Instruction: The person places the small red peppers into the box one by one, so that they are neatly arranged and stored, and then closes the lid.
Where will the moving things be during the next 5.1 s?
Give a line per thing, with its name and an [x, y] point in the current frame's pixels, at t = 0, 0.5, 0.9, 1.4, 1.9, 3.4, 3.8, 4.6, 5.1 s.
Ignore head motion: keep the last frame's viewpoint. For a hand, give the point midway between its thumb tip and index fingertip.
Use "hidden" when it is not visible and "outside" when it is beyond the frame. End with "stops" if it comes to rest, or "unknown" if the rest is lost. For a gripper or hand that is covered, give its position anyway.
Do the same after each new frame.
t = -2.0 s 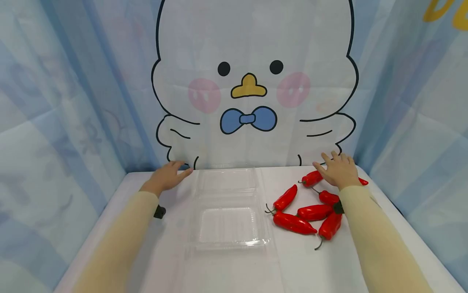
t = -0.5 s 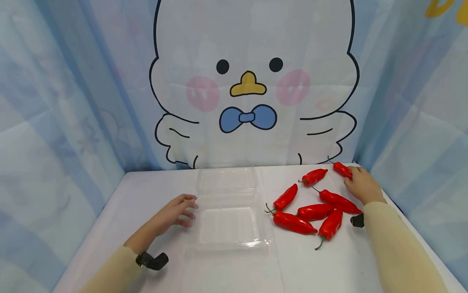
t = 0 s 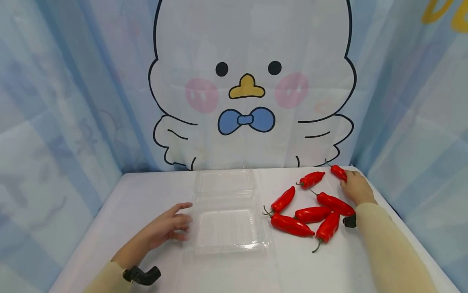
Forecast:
red chili pepper: [342, 175] [343, 176] [343, 179] [343, 181] [344, 183] [340, 179] [334, 177] [318, 176] [311, 177]
right hand: [344, 178] [346, 178] [346, 181] [346, 181] [348, 181] [344, 177] [337, 173] [321, 172] [313, 172]

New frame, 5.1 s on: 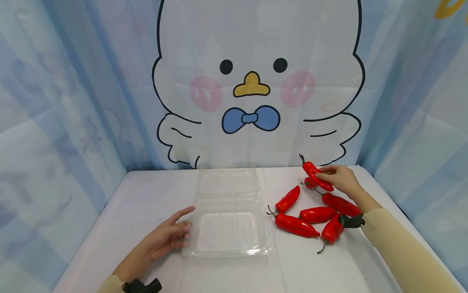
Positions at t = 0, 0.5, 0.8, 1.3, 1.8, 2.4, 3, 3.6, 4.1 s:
red chili pepper: [317, 177] [309, 179] [304, 182] [293, 186] [283, 195] [266, 210] [255, 217] [246, 226] [242, 233]
right hand: [319, 172] [311, 175] [305, 177] [294, 181] [283, 189] [266, 204] [255, 211] [246, 221] [241, 228]

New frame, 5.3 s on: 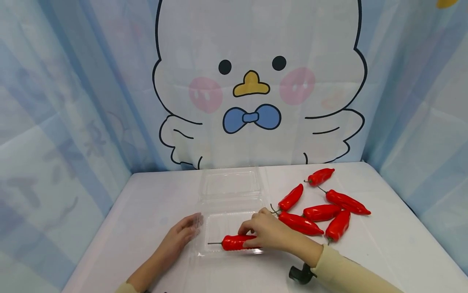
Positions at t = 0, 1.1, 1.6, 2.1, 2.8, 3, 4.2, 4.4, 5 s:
right hand: [243, 240] [244, 237] [246, 234] [266, 213] [292, 211] [294, 218] stops

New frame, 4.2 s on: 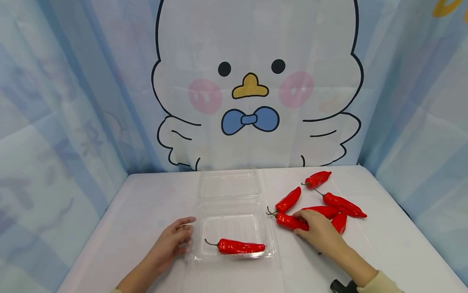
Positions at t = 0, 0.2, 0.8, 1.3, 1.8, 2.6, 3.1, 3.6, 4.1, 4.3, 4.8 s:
red chili pepper: [297, 225] [297, 225] [296, 223] [293, 221] [281, 222] [265, 220] [254, 224] [244, 226] [239, 233] stops
right hand: [294, 223] [294, 223] [293, 222] [290, 220] [280, 220] [265, 220] [254, 224] [245, 226] [241, 232] stops

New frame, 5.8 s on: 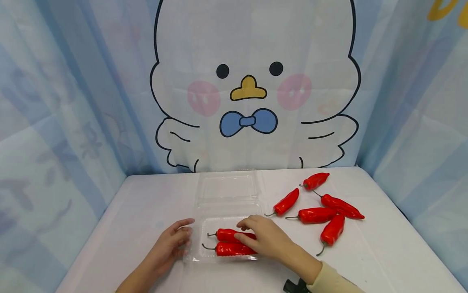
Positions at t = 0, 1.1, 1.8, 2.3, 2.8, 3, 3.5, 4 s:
red chili pepper: [333, 229] [333, 229] [333, 229] [333, 228] [328, 225] [327, 224] [321, 226] [317, 225]
right hand: [239, 231] [286, 231] [324, 230] [337, 228] [326, 226] [325, 223] [319, 223] [316, 223]

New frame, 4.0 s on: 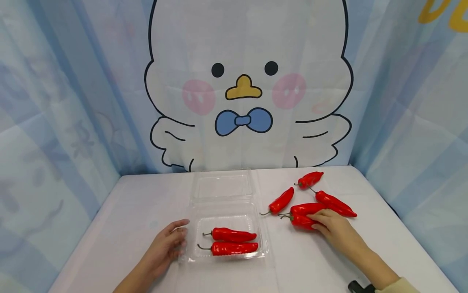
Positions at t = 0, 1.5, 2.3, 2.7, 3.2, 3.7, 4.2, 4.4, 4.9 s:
red chili pepper: [311, 223] [289, 214] [272, 211] [260, 209] [244, 211] [233, 212] [233, 220] [233, 221] [233, 224]
right hand: [311, 221] [292, 212] [274, 207] [261, 207] [245, 208] [234, 210] [233, 217] [233, 220] [233, 221]

